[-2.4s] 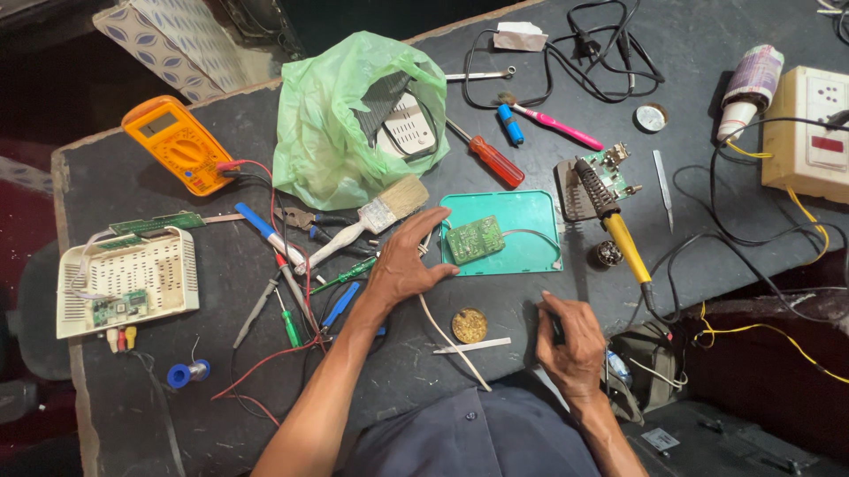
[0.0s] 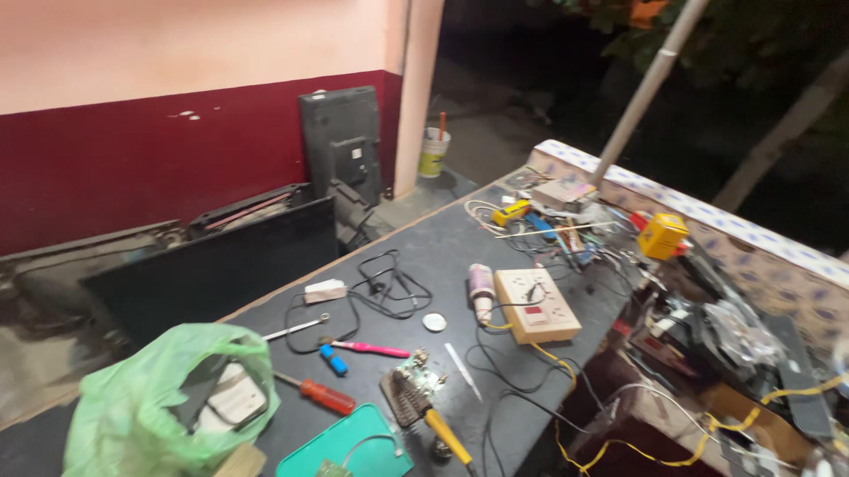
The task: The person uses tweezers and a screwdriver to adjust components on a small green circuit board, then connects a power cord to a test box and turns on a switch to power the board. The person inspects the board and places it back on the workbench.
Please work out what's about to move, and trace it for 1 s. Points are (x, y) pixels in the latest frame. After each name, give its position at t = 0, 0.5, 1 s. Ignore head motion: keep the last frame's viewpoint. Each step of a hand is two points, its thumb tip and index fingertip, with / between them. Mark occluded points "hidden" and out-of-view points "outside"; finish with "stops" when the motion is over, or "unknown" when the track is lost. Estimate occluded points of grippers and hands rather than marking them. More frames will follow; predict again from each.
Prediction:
right hand: (455, 475)/(463, 444) outside/(529, 448) outside/(542, 454)

